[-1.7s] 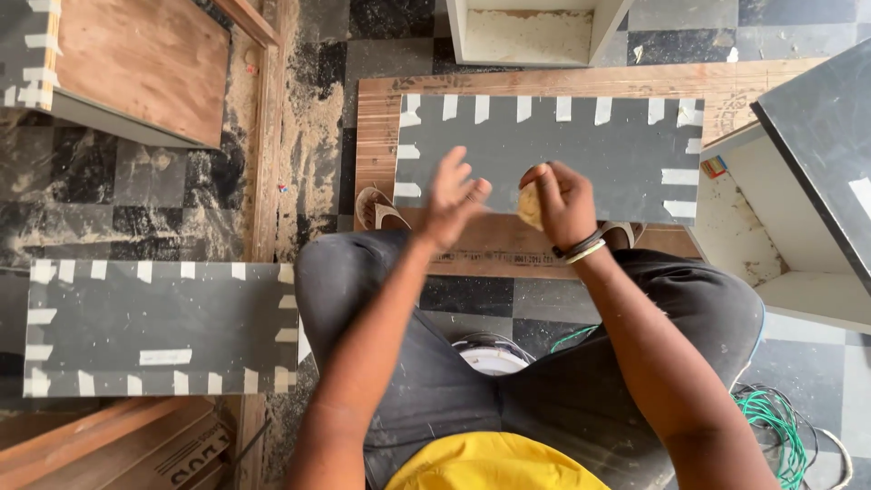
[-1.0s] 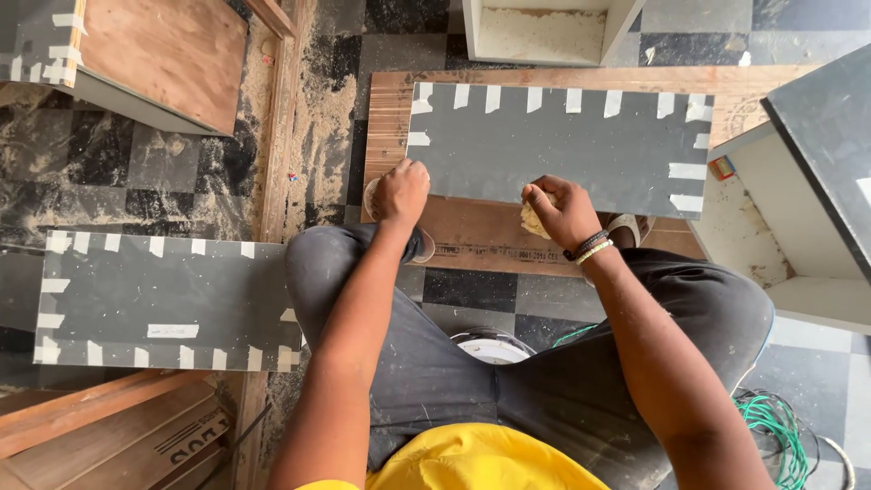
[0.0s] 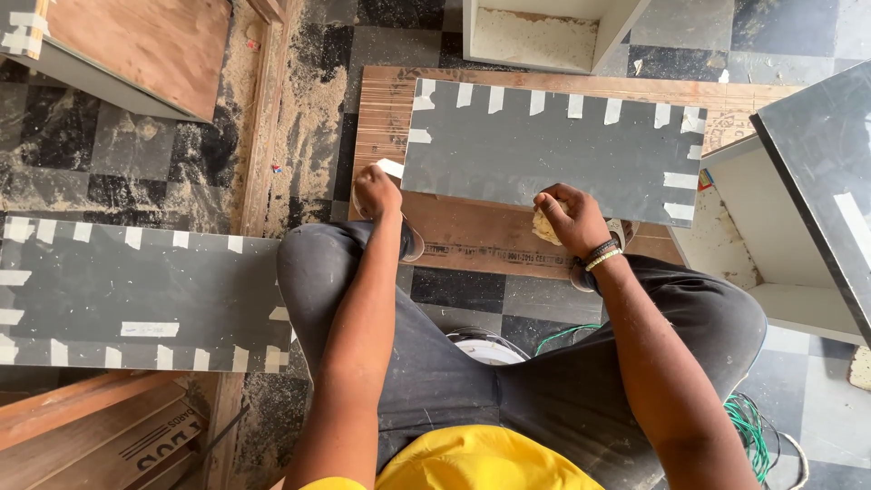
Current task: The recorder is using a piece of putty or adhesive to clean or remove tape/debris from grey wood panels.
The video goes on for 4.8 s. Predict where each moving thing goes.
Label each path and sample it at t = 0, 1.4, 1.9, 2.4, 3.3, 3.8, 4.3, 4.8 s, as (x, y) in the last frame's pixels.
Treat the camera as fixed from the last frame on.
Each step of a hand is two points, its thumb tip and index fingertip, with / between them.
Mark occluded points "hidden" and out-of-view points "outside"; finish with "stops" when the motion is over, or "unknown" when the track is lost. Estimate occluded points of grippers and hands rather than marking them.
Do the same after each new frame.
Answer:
crumpled wad of masking tape: (546, 225) (556, 219) (560, 215) (562, 206) (475, 196) (466, 193) (472, 191) (475, 192)
masking tape strip: (389, 167) hidden (397, 169) (405, 157) hidden hidden hidden hidden
masking tape strip: (678, 211) (678, 211) (678, 211) (678, 211) (651, 217) (660, 219) (668, 222) (676, 225)
left hand: (374, 162)/(383, 172) (398, 193)/(400, 184) (392, 177)/(400, 177) (391, 152)/(391, 157) (495, 206)/(475, 178) (488, 200)/(458, 181) (490, 202)/(464, 180) (493, 201)/(467, 180)
right hand: (538, 196)/(541, 202) (557, 184)/(550, 186) (573, 178)/(553, 185) (580, 175)/(561, 170) (640, 215)/(651, 221) (658, 211)/(669, 220) (676, 222)/(673, 233) (667, 218)/(682, 233)

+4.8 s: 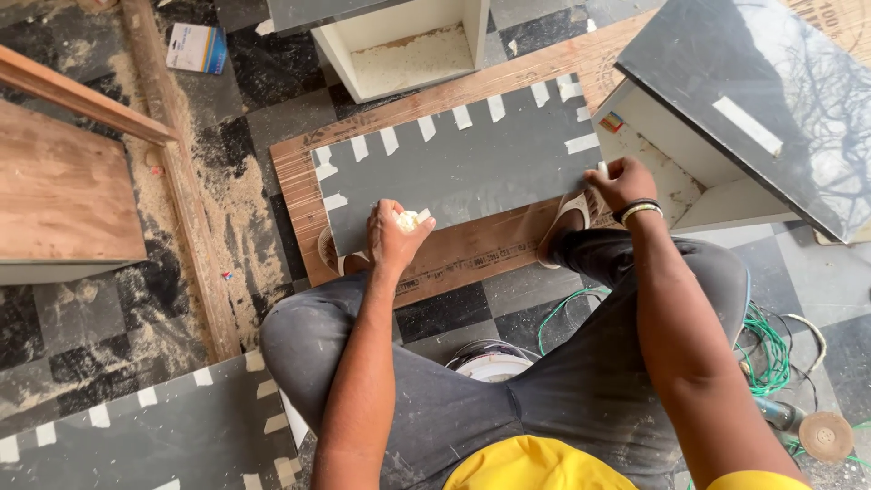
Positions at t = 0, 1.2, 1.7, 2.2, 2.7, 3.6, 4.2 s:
crumpled wad of masking tape: (411, 220) (444, 230) (452, 243) (442, 233) stops
masking tape strip: (602, 169) (490, 242) (481, 226) hidden hidden hidden hidden
left hand: (432, 221)/(400, 213) (454, 232)/(437, 205) (468, 243)/(471, 230) (450, 212)/(442, 225) (455, 218)/(444, 228) stops
right hand: (592, 166)/(612, 172) (490, 227)/(490, 224) (490, 221)/(481, 208) (579, 159)/(578, 141) (571, 154)/(569, 152) (589, 135)/(596, 134) (612, 160)/(613, 174)

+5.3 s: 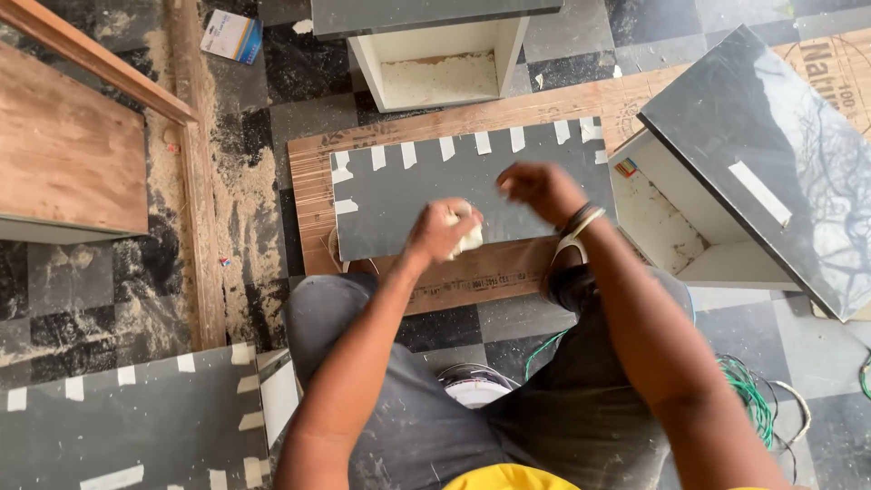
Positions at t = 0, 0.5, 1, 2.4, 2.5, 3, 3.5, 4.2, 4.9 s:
crumpled wad of masking tape: (465, 233) (475, 205) (469, 209) (465, 196) (460, 182) (455, 189) (454, 190) (460, 195) (452, 189)
masking tape strip: (517, 139) (521, 141) (524, 143) (516, 93) (477, 139) hidden hidden hidden hidden
masking tape strip: (482, 143) (482, 143) (482, 143) (482, 143) (482, 143) (482, 143) (494, 139) (494, 129) (437, 156)
left hand: (477, 219)/(478, 220) (491, 195)/(475, 202) (487, 202)/(470, 206) (487, 193)/(464, 177) (482, 181)/(442, 144) (462, 176)/(452, 187) (464, 176)/(454, 187) (470, 182)/(459, 189) (459, 184)/(454, 171)
right hand: (503, 189)/(499, 187) (521, 157)/(520, 145) (530, 147)/(527, 143) (530, 90)/(527, 94) (489, 129)/(487, 129) (511, 158)/(508, 143) (508, 143)/(509, 141) (497, 134)/(504, 136) (448, 169)/(444, 151)

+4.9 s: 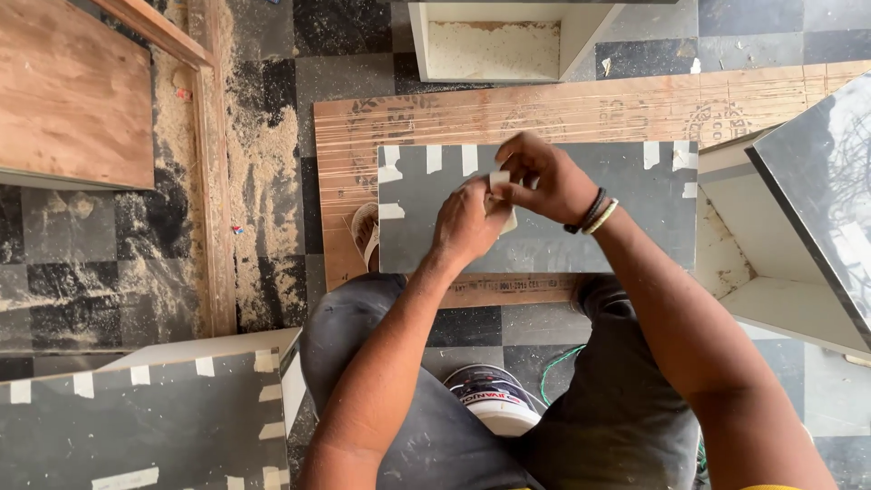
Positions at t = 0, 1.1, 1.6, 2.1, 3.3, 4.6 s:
crumpled wad of masking tape: (501, 207) (492, 203) (492, 203) (501, 207) (537, 255) (451, 187)
masking tape strip: (515, 156) (515, 156) (518, 160) (515, 156) (560, 116) hidden
left hand: (510, 203)/(504, 184) (497, 195)/(490, 195) (498, 197)/(490, 199) (505, 197)/(495, 200) (539, 261)/(509, 195) (455, 170)/(456, 174)
right hand: (502, 188)/(500, 163) (527, 171)/(530, 165) (530, 160)/(530, 157) (524, 157)/(529, 154) (579, 103)/(582, 104) (488, 173)/(495, 165)

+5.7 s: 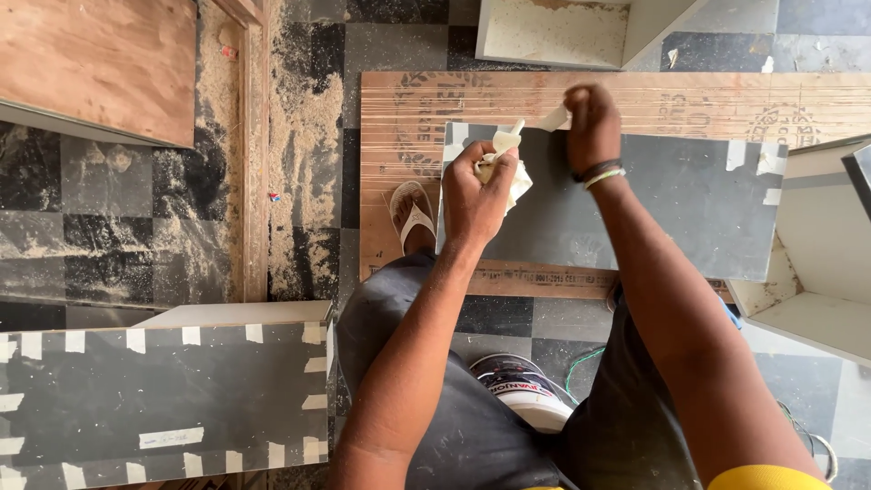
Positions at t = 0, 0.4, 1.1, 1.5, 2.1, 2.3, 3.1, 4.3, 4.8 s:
crumpled wad of masking tape: (506, 167) (501, 166) (510, 172) (460, 149) (467, 156) (461, 156) (473, 155) (490, 151) (404, 154)
masking tape strip: (553, 120) (541, 126) (514, 141) hidden hidden hidden hidden hidden hidden
masking tape strip: (497, 139) (497, 139) (497, 139) (497, 139) (500, 129) (496, 133) (526, 109) (496, 114) hidden
left hand: (513, 150)/(511, 154) (507, 148)/(508, 152) (519, 154)/(517, 144) (457, 135)/(462, 129) (461, 139)/(465, 136) (456, 137)/(462, 133) (466, 135)/(473, 137) (486, 134)/(491, 111) (390, 141)/(395, 129)
right hand: (570, 97)/(569, 98) (553, 114)/(554, 114) (508, 134)/(514, 121) (496, 160)/(501, 146) (504, 139)/(511, 137) (503, 145)/(507, 143) (530, 100)/(532, 88) (501, 129)/(492, 90) (481, 159)/(483, 142)

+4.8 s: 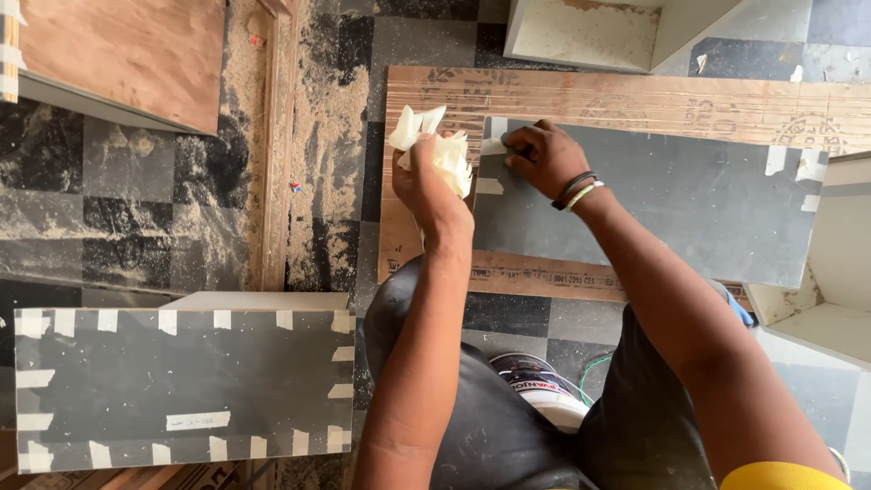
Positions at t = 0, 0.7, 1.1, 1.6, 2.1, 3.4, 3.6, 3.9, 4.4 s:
crumpled wad of masking tape: (437, 151) (450, 152) (451, 159) (445, 162) (469, 142) (440, 126) (447, 131) (436, 117) (484, 125)
left hand: (425, 137)/(428, 125) (405, 128)/(432, 121) (446, 143)/(445, 123) (469, 177)/(439, 161) (474, 157)/(462, 139) (428, 107)/(434, 86) (429, 106)/(444, 99) (416, 98)/(436, 94) (501, 92)/(496, 102)
right hand: (509, 158)/(512, 141) (498, 159)/(505, 140) (492, 156)/(495, 144) (494, 142)/(499, 138) (479, 136)/(484, 139) (492, 121)/(495, 116) (498, 119)/(500, 115) (487, 137)/(495, 132) (517, 85)/(525, 81)

